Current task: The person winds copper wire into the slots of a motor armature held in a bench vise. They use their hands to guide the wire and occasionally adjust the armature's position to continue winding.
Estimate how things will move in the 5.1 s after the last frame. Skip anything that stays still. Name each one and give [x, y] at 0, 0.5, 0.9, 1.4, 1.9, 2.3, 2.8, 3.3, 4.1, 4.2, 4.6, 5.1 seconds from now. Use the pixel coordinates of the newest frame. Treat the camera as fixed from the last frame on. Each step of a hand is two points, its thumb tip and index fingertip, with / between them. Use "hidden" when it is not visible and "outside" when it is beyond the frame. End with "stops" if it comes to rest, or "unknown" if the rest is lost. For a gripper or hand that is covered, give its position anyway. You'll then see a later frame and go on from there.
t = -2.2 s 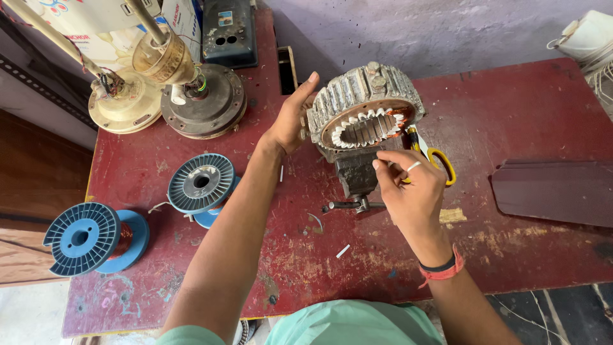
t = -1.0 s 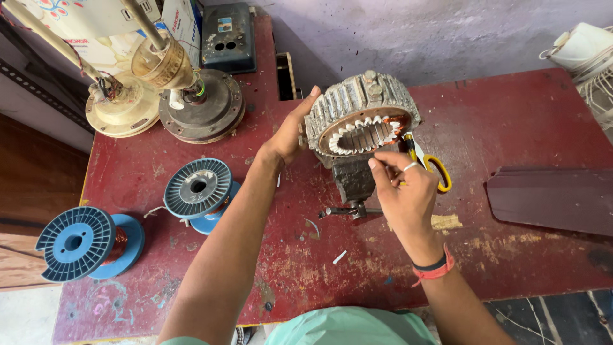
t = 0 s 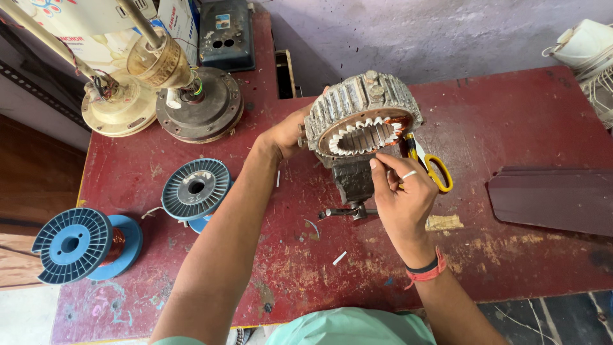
ring-shaped metal motor stator: [362, 117] [363, 115] [362, 118] [365, 114] [362, 115] [362, 113] [362, 115] [364, 115] [363, 114] [364, 114] [363, 115] [367, 153]
thin copper wire strand: [374, 151] [377, 153] [378, 160] [380, 160] [379, 159] [378, 162] [378, 156] [377, 157] [379, 164] [378, 164] [375, 206] [375, 206]
left hand: [324, 97]/[343, 97] [335, 100]/[346, 104] [327, 99]/[342, 96] [350, 167]/[341, 116] [360, 161]/[353, 137] [361, 160]/[355, 134] [360, 161]/[355, 133] [359, 163]/[356, 137] [359, 161]/[355, 135] [359, 161]/[354, 135] [358, 161]/[353, 136] [361, 192]/[357, 162]
right hand: [375, 162]/[378, 154] [378, 163]/[383, 158] [380, 173]/[385, 166] [381, 170]/[386, 164] [380, 168]/[384, 161] [380, 178]/[385, 171] [376, 164]/[379, 159] [376, 166]/[381, 161] [379, 183]/[384, 176] [379, 184]/[384, 177] [382, 181]/[393, 169] [396, 182]/[398, 123]

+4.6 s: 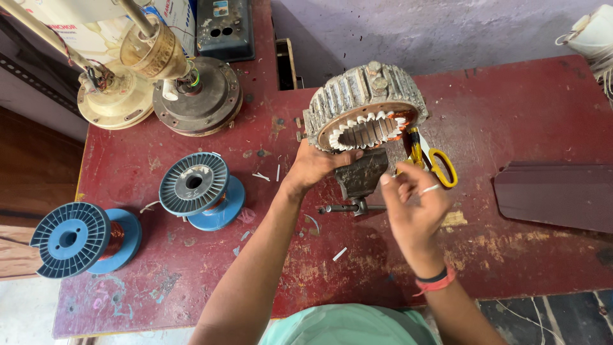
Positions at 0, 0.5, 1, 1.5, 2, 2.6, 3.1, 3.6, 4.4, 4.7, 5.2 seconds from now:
ring-shaped metal motor stator: [365, 108] [369, 152] [367, 190] [362, 183] [351, 153] [350, 132] [355, 125] [355, 128] [349, 180] stops
thin copper wire strand: [378, 160] [378, 160] [378, 160] [378, 160] [378, 160] [367, 171] [378, 172] [375, 173] [370, 175] [370, 181] [362, 180]
left hand: [359, 157]/[355, 131] [362, 190]/[359, 158] [363, 226]/[359, 190] [360, 211]/[353, 174] [350, 184]/[336, 143] [348, 168]/[336, 119] [353, 162]/[341, 117] [325, 168]/[319, 104] [349, 193]/[375, 183] [362, 195]/[380, 186] [367, 187]/[374, 176]
right hand: [385, 179]/[397, 166] [399, 181]/[402, 117] [404, 221]/[391, 166] [399, 205]/[388, 153] [410, 175]/[439, 137] [370, 195]/[359, 177] [384, 206]/[380, 195] [344, 244]/[323, 211] [378, 231]/[365, 211] [381, 226]/[367, 210] [380, 218]/[371, 204]

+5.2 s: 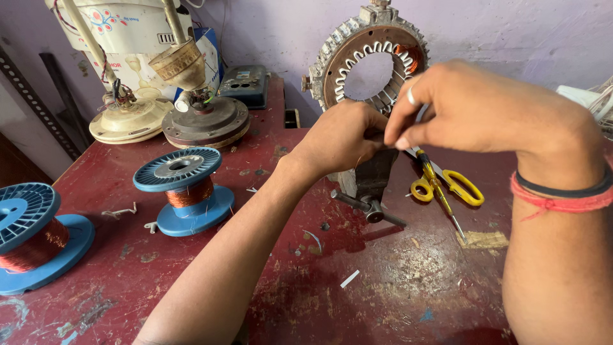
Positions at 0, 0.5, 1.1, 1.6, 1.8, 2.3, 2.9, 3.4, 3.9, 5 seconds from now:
ring-shaped metal motor stator: [370, 63] [370, 63] [370, 63] [368, 68] [365, 70] [366, 69] [369, 70] [370, 70] [366, 71] [359, 72]
thin copper wire strand: [375, 151] [376, 132] [361, 107] [349, 93] [347, 95] [371, 104] [370, 112] [376, 110] [363, 102] [352, 139]
left hand: [382, 145]/[389, 133] [396, 133]/[397, 121] [321, 121]/[309, 71] [374, 116]/[302, 74] [380, 118]/[305, 67] [379, 118]/[341, 88] [380, 119]/[342, 85] [375, 115]/[342, 85] [372, 111]/[339, 87] [374, 117]/[341, 85]
right hand: [401, 146]/[390, 137] [407, 92]/[407, 86] [368, 82]/[376, 81] [356, 84]/[370, 81] [351, 84]/[363, 80] [384, 96]/[385, 83] [385, 100]/[380, 89] [387, 93]/[383, 81] [369, 82]/[373, 77] [381, 91]/[382, 85]

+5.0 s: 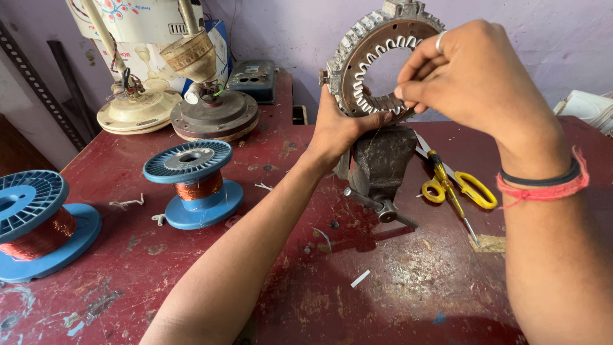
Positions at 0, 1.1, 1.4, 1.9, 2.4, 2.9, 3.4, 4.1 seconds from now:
thin copper wire strand: [377, 134] [396, 132] [397, 125] [393, 139] [397, 138] hidden hidden [401, 107]
left hand: [390, 115]/[357, 80] [385, 119]/[353, 80] [384, 118]/[359, 82] [383, 121]/[374, 90] [380, 122]/[375, 92] [379, 122]/[376, 97] [378, 121]/[376, 95] [380, 122]/[376, 102]
right hand: [402, 86]/[403, 81] [413, 71]/[404, 66] [412, 63]/[399, 58] [387, 81]/[383, 70] [393, 97]/[374, 86] [392, 99]/[384, 92] [390, 97]/[387, 84] [423, 95]/[415, 92]

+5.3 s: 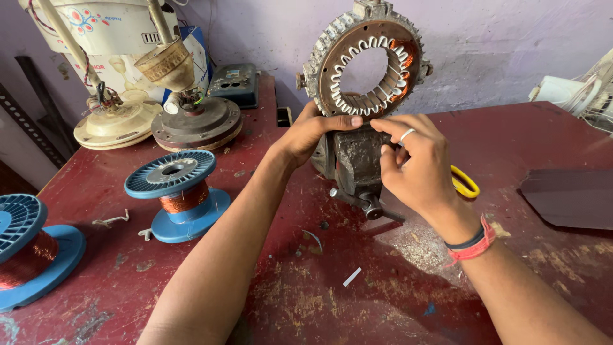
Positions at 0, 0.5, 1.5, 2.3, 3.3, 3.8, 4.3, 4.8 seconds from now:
thin copper wire strand: [374, 123] [379, 127] [385, 134] [381, 138] [382, 118] [374, 114] [370, 119] [384, 151]
left hand: [358, 122]/[354, 103] [357, 120]/[356, 102] [364, 120]/[361, 106] [363, 122]/[361, 108] [357, 108]/[347, 81] [357, 110]/[347, 89] [356, 110]/[346, 90] [365, 118]/[349, 93]
right hand: [388, 146]/[373, 123] [395, 141]/[384, 129] [402, 137]/[397, 138] [398, 141]/[392, 147] [383, 130]/[388, 118] [380, 118]/[381, 112] [374, 119]/[376, 120] [395, 114]/[397, 121]

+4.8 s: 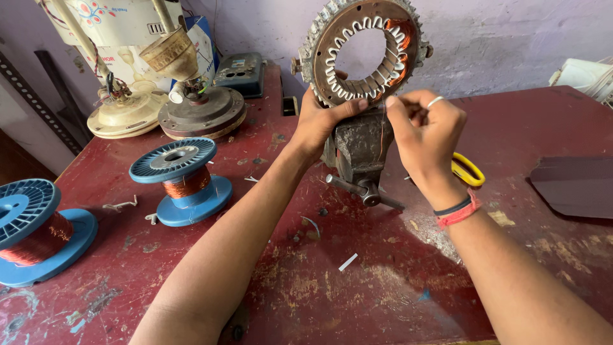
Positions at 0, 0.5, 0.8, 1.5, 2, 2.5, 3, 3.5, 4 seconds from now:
right hand: [392, 97]/[395, 104] [374, 96]/[375, 102] [376, 98]/[375, 100] [375, 98]/[375, 100] [381, 93]/[379, 100] [383, 96]/[380, 100] [381, 98]/[380, 98] [384, 94]/[386, 105] [382, 94]/[385, 106]

